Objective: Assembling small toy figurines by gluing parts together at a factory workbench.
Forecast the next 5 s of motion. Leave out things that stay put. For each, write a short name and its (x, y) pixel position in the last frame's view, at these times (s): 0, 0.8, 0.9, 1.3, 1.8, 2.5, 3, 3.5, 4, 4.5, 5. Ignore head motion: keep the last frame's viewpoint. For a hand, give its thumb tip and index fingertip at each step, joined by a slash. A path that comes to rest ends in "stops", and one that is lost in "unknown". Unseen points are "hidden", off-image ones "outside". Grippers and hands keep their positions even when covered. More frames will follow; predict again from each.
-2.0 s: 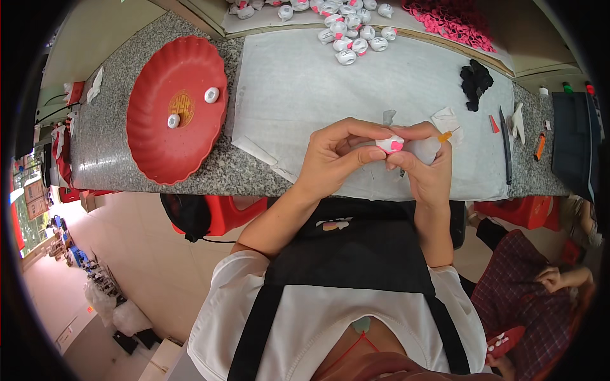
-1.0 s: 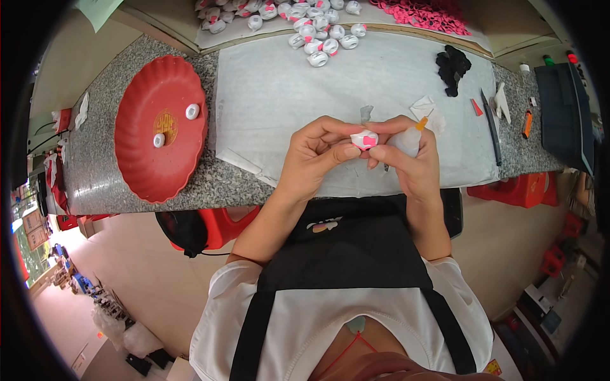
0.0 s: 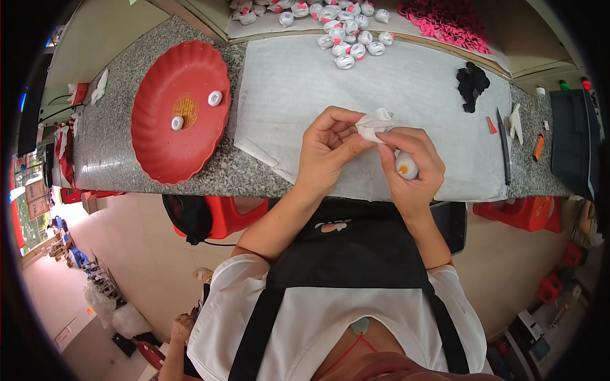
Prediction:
translucent glue bottle with orange nozzle: (406, 166) (482, 151) (475, 153) (447, 145) (462, 118) (478, 137) (435, 178) (430, 177) (438, 181) stops
folded white tissue: (376, 124) (451, 127) (443, 130) hidden hidden hidden (455, 131) stops
white cat figurine head with pink bow: (367, 131) (374, 123) (368, 125) (193, 106) (164, 95) stops
white cat figurine head with pink bow: (344, 62) (344, 62) (344, 62) (344, 62) (349, 77) (359, 106) (364, 117) (367, 118) stops
left hand: (371, 141)/(363, 117) (368, 132)/(370, 109) (367, 138)/(367, 114) (206, 98)/(193, 87) (350, 70)/(349, 59) (361, 119)/(354, 91) (366, 134)/(360, 100) (368, 136)/(363, 103) (369, 137)/(365, 104) (372, 139)/(368, 105) (373, 139)/(369, 106)
right hand: (385, 144)/(389, 136) (467, 138)/(474, 124) (460, 142)/(466, 123) (424, 139)/(429, 118) (456, 126)/(462, 108) (487, 149)/(490, 127) (403, 191)/(454, 169) (397, 190)/(449, 168) (405, 190)/(455, 173) (401, 191)/(453, 171) (407, 189)/(454, 173)

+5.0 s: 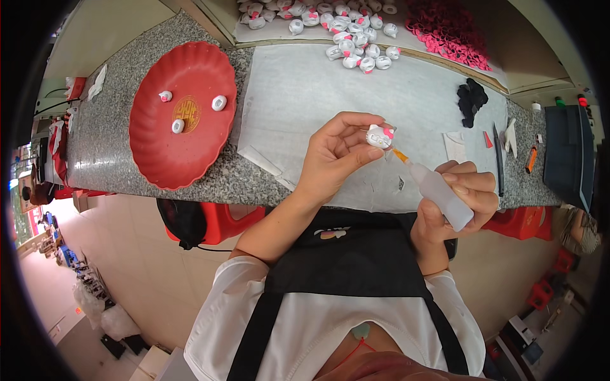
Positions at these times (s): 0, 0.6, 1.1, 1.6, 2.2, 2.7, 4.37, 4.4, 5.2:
translucent glue bottle with orange nozzle: (441, 195) (433, 195) (468, 162) (406, 27) (457, 55) (449, 153) (423, 154) stops
white cat figurine head with pink bow: (380, 136) (380, 140) (361, 132) (339, 125) (355, 128) (374, 127) (388, 148) stops
tiny pink toy sunglasses: hidden hidden hidden hidden (425, 53) (403, 146) hidden hidden (384, 156)
left hand: (379, 153)/(378, 121) (381, 156)/(382, 126) (366, 151)/(363, 119) (357, 139)/(352, 110) (364, 144)/(359, 113) (372, 143)/(368, 113) (379, 159)/(387, 137) (379, 159)/(387, 138) (384, 161)/(387, 134)
right hand: (413, 203)/(458, 189) (404, 202)/(449, 186) (454, 170)/(481, 155) (408, 36)/(416, 28) (433, 58)/(437, 53) (415, 151)/(420, 146) (388, 161)/(395, 136) (389, 163)/(395, 137) (393, 161)/(396, 139)

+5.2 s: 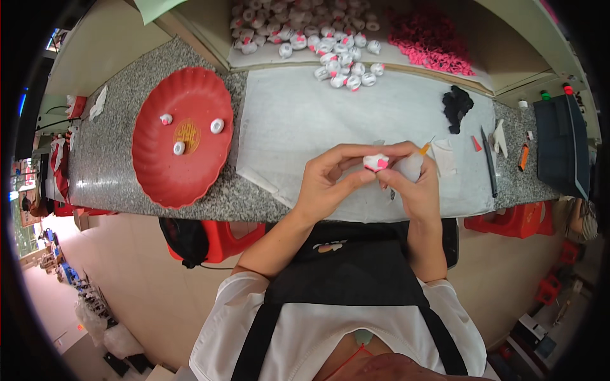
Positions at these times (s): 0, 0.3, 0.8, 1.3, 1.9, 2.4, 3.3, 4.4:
translucent glue bottle with orange nozzle: (411, 166) (408, 176) (413, 166) (422, 174) (435, 171) (439, 177) (418, 163) (436, 160)
white cat figurine head with pink bow: (376, 162) (376, 173) (384, 162) (394, 169) (181, 130) stops
white cat figurine head with pink bow: (377, 69) (377, 69) (377, 69) (377, 69) (377, 69) (374, 92) (363, 143) (368, 142)
tiny pink toy sunglasses: (373, 170) hidden hidden hidden hidden hidden (185, 132) (185, 132)
left hand: (372, 175)/(373, 150) (371, 185)/(377, 164) (377, 179)/(385, 159) (383, 179)/(394, 164) (249, 121)/(249, 93) (382, 76)/(383, 71) (363, 152)/(368, 130) (367, 156)/(367, 128)
right hand: (381, 174)/(382, 154) (381, 186)/(385, 167) (383, 178)/(388, 160) (393, 178)/(399, 163) (408, 174)/(422, 140) (417, 179)/(439, 145) (410, 172)/(416, 148) (435, 170)/(445, 142)

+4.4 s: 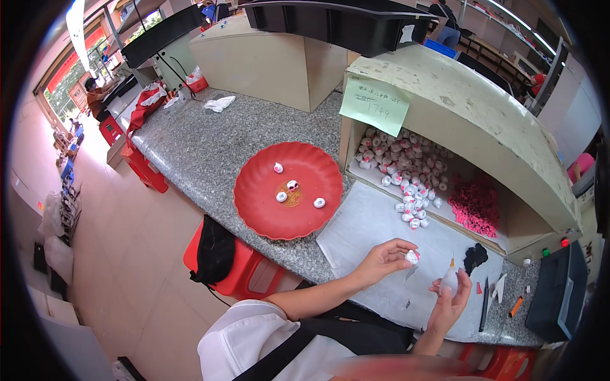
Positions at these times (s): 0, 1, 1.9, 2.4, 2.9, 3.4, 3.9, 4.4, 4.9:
translucent glue bottle with orange nozzle: (449, 282) (437, 294) (438, 293) (435, 293) (433, 296) (461, 275) (451, 205) (464, 211) (427, 265)
white cat figurine head with pink bow: (413, 257) (408, 260) (409, 261) (408, 263) (407, 263) (398, 254) (389, 249) (388, 246) (392, 256)
left hand: (409, 266)/(415, 249) (404, 269)/(409, 249) (405, 270)/(410, 251) (405, 273)/(411, 255) (403, 273)/(411, 256) (398, 266)/(401, 246) (391, 258)/(395, 239) (388, 255)/(392, 236) (393, 263)/(397, 243)
right hand: (446, 287)/(459, 272) (419, 298)/(448, 290) (420, 296)/(449, 289) (416, 296)/(446, 288) (414, 297)/(442, 290) (452, 274)/(466, 266) (449, 209)/(458, 206) (459, 215)/(464, 210) (416, 264)/(418, 260)

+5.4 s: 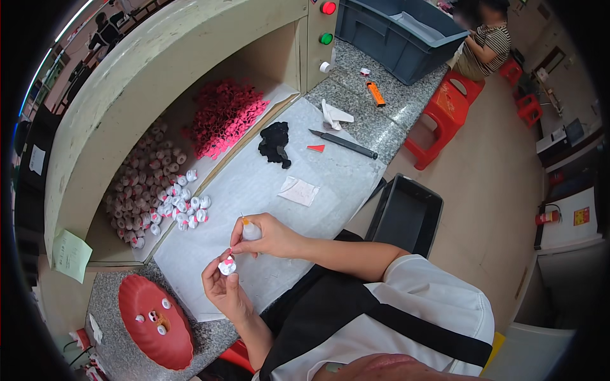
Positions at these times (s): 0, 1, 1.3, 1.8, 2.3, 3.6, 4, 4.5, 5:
translucent glue bottle with orange nozzle: (251, 231) (269, 236) (268, 233) (262, 244) (265, 245) (269, 241) (268, 235) (277, 237) (261, 251)
white cat figurine head with pink bow: (227, 267) (240, 251) (243, 252) (243, 255) (247, 253) (251, 252) (250, 249) (255, 251) (241, 271)
tiny pink toy sunglasses: (230, 252) (247, 259) (245, 256) (246, 260) (249, 259) (251, 259) hidden hidden hidden
left hand: (234, 272)/(216, 257) (244, 260)/(228, 249) (248, 260)/(233, 250) (244, 267)/(233, 252) (246, 266)/(236, 252) (250, 265)/(240, 251) (249, 261)/(240, 248) (255, 266)/(248, 250) (243, 284)/(234, 268)
right hand: (235, 249)/(239, 245) (254, 254)/(254, 247) (253, 250)/(253, 244) (249, 261)/(238, 241) (252, 262)/(241, 244) (256, 258)/(244, 245) (256, 258)/(247, 245) (264, 254)/(253, 241) (250, 270)/(238, 256)

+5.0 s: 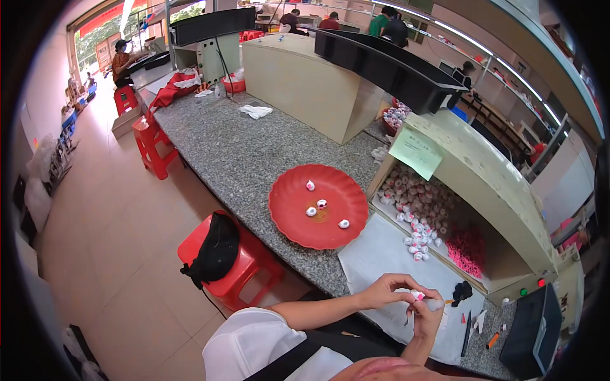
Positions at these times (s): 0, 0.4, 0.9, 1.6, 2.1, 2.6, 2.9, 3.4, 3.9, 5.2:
translucent glue bottle with orange nozzle: (434, 305) (430, 299) (430, 309) (441, 319) (457, 310) (443, 317) (439, 317) (439, 319) (439, 319) (463, 268)
white cat figurine head with pink bow: (417, 295) (414, 288) (345, 215) (329, 220) stops
white cat figurine head with pink bow: (424, 255) (424, 255) (424, 255) (421, 272) (418, 286) (417, 289) (417, 289) (417, 290) (417, 291) (412, 286)
left hand: (412, 299)/(421, 291) (409, 292)/(419, 282) (347, 226)/(349, 212) (426, 264)/(432, 261) (417, 293)/(420, 283) (415, 294)/(417, 280) (414, 295)/(417, 282) (414, 296)/(417, 282) (414, 298)/(418, 283) (406, 295)/(410, 280)
right hand: (416, 301)/(422, 291) (414, 294)/(421, 284) (416, 304)/(427, 285) (433, 324)/(443, 312) (460, 313)/(464, 309) (433, 319)/(453, 317) (423, 321)/(449, 316) (423, 321)/(448, 317) (422, 322)/(447, 317) (455, 275)/(462, 268)

